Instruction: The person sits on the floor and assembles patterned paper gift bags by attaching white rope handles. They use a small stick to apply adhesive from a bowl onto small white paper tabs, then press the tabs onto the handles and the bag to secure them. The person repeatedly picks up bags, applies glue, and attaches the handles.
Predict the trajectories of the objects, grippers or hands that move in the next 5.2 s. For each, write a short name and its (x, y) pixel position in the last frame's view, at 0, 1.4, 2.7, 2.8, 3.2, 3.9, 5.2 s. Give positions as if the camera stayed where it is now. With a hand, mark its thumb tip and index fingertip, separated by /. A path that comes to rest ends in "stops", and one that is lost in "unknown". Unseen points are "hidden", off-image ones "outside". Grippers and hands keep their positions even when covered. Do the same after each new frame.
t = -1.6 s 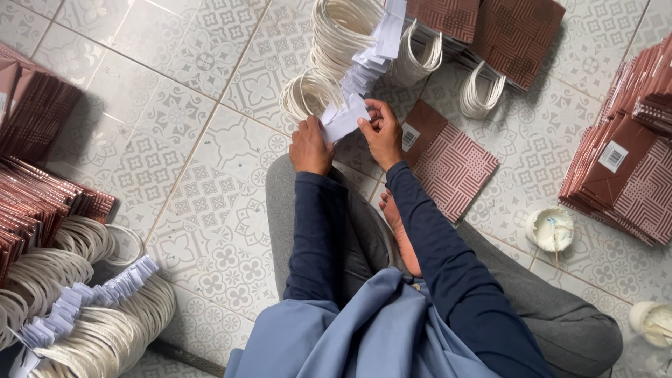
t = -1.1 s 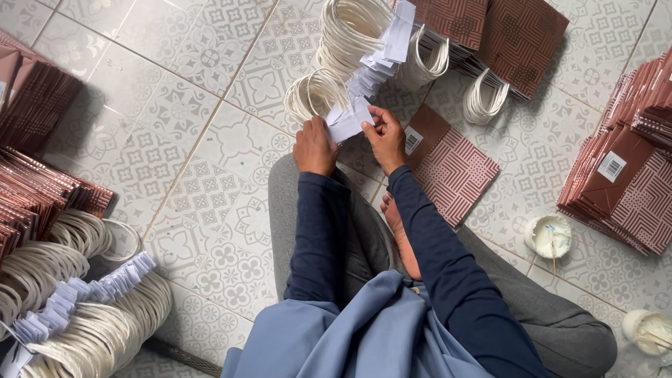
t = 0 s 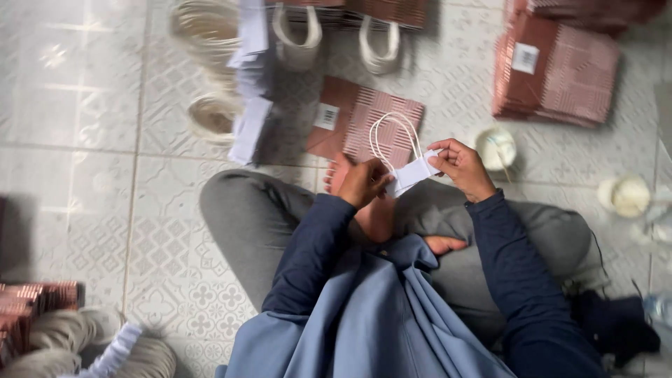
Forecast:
white rope handle with paper tab: (410, 166) (422, 146) (426, 168) (427, 167) (420, 154) (408, 146) (412, 143)
white rope handle with paper tab: (414, 165) (435, 180) stops
thin wooden glue stick: (502, 160) (502, 143) (524, 142) (525, 141) (533, 137) (426, 148) (434, 147)
left hand: (391, 179)/(386, 176) (410, 169)/(409, 159) (401, 153)/(414, 149) (402, 152)/(416, 144) (404, 153)/(389, 120) (394, 152)/(387, 132) (394, 150)/(391, 130)
right hand: (427, 160)/(430, 147) (509, 145)/(508, 139) (544, 142)/(540, 138) (546, 143)/(541, 138) (558, 141)/(553, 136) (435, 149)/(433, 146) (440, 150)/(437, 148)

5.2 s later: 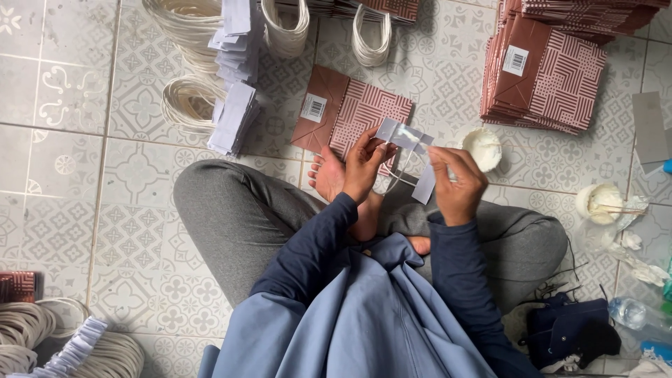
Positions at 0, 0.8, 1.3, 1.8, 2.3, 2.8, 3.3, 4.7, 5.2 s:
white rope handle with paper tab: (402, 141) (404, 141) (401, 136) (403, 138) (398, 132) (395, 131) (397, 132) (470, 129) (504, 129)
thin wooden glue stick: (425, 146) (418, 153) (435, 145) (404, 146) (438, 146) (444, 145) (453, 145) (501, 162) (501, 162)
left hand: (383, 146)/(382, 126) (386, 147)/(383, 126) (381, 143)/(376, 122) (383, 146)/(379, 124) (378, 140)/(371, 120) (377, 139)/(370, 120) (378, 139)/(371, 120) (386, 156)/(385, 136) (397, 159)/(393, 125)
right hand: (432, 150)/(429, 148) (415, 155)/(411, 150) (449, 153)/(446, 148) (405, 159)/(402, 151) (454, 162)/(456, 151) (465, 161)/(462, 150) (469, 162)/(478, 147) (467, 159)/(454, 160) (486, 154)/(473, 153)

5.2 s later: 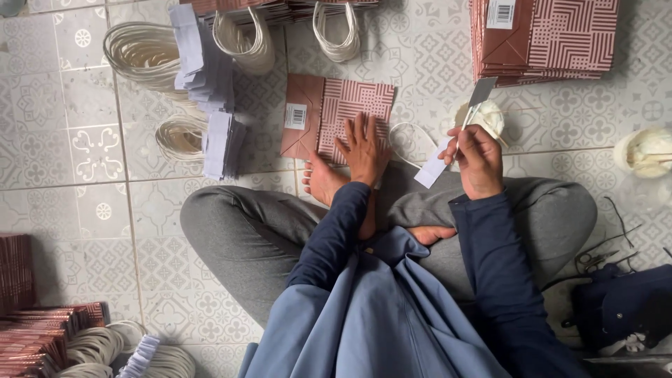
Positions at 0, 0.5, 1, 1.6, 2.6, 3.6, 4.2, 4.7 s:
white rope handle with paper tab: (478, 102) (462, 105) (490, 97) (414, 133) (394, 128) stops
white rope handle with paper tab: (426, 161) (419, 141) (449, 55) stops
left hand: (387, 151)/(374, 117) (377, 142)/(367, 135) (400, 85)/(388, 73) (360, 137)/(357, 134) (365, 133)/(360, 131) (366, 132)/(362, 131) (369, 133)/(366, 130) (373, 136)/(372, 131)
right hand: (462, 133)/(451, 134) (446, 137)/(436, 136) (468, 130)/(457, 128) (434, 157)/(432, 162) (397, 149)/(389, 140) (397, 149)/(388, 141) stops

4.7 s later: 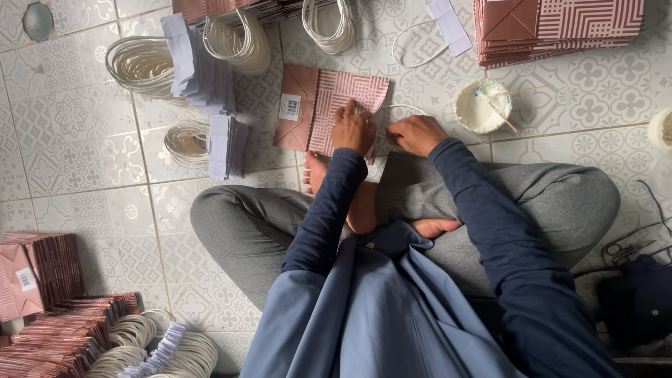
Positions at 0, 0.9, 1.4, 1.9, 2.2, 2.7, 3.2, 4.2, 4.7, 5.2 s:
left hand: (371, 124)/(370, 118) (385, 120)/(366, 106) (371, 112)/(367, 114) (371, 109)/(368, 114) (370, 109)/(367, 113) (369, 110)/(366, 115) (371, 110)/(367, 115) (372, 112)/(369, 114) stops
right hand: (397, 137)/(388, 134) (396, 139)/(383, 126) (396, 133)/(383, 124) (393, 134)/(384, 130) (393, 136)/(385, 134) (393, 137)/(384, 139) (393, 135)/(385, 138) (396, 134)/(385, 140) (394, 135)/(391, 138) (397, 106)/(390, 108)

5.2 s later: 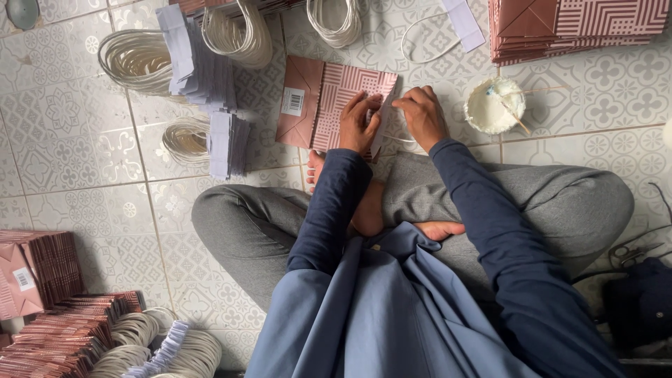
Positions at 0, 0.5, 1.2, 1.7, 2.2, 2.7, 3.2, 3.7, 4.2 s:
patterned pink-brown paper gift bag: (335, 107) (335, 107) (333, 107) (333, 107) (337, 104) (287, 100) (324, 110) stops
white rope handle with paper tab: (400, 122) (399, 122) (400, 116) (400, 138) stops
white rope handle with paper tab: (453, 27) (453, 27) (453, 27) (453, 27) (453, 27) (453, 27) (453, 27) (387, 104) (398, 130)
left hand: (381, 112)/(381, 106) (380, 113)/(380, 107) (384, 112)/(386, 88) (393, 111)/(388, 82) (394, 104)/(385, 76) (299, 132)/(287, 106) (359, 159)/(362, 139) (372, 147)/(371, 122) (370, 156)/(376, 129)
right hand: (401, 105)/(394, 106) (402, 103)/(393, 106) (406, 94)/(397, 87) (390, 79)/(387, 68) (391, 81)/(393, 68) (353, 123)/(340, 120) (394, 84)/(395, 67) (410, 113)/(408, 108) (516, 112)/(529, 100)

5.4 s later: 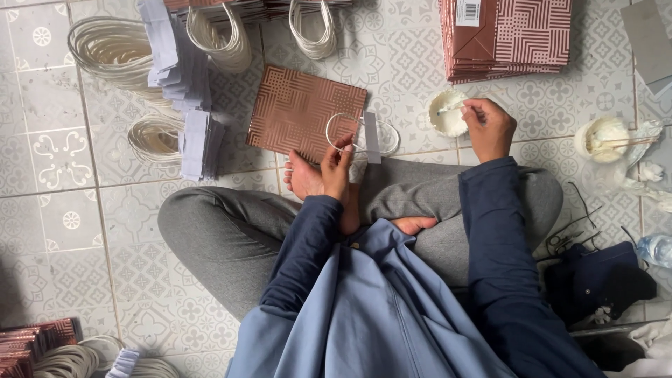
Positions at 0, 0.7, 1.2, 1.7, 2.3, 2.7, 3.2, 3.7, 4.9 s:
thin wooden glue stick: (454, 108) (470, 100) (402, 132) (394, 150) (410, 111) (397, 138) (402, 153) (403, 121) (469, 116)
left hand: (350, 144)/(347, 132) (354, 146)/(360, 138) (357, 146)/(367, 140) stops
right hand: (465, 109)/(465, 103) (484, 102)/(482, 95) (414, 125)/(414, 120) (405, 141)/(404, 137) (425, 112)/(425, 107) (408, 130)/(408, 126) (408, 143)/(407, 137) (418, 119)/(418, 115) (477, 123)/(486, 119)

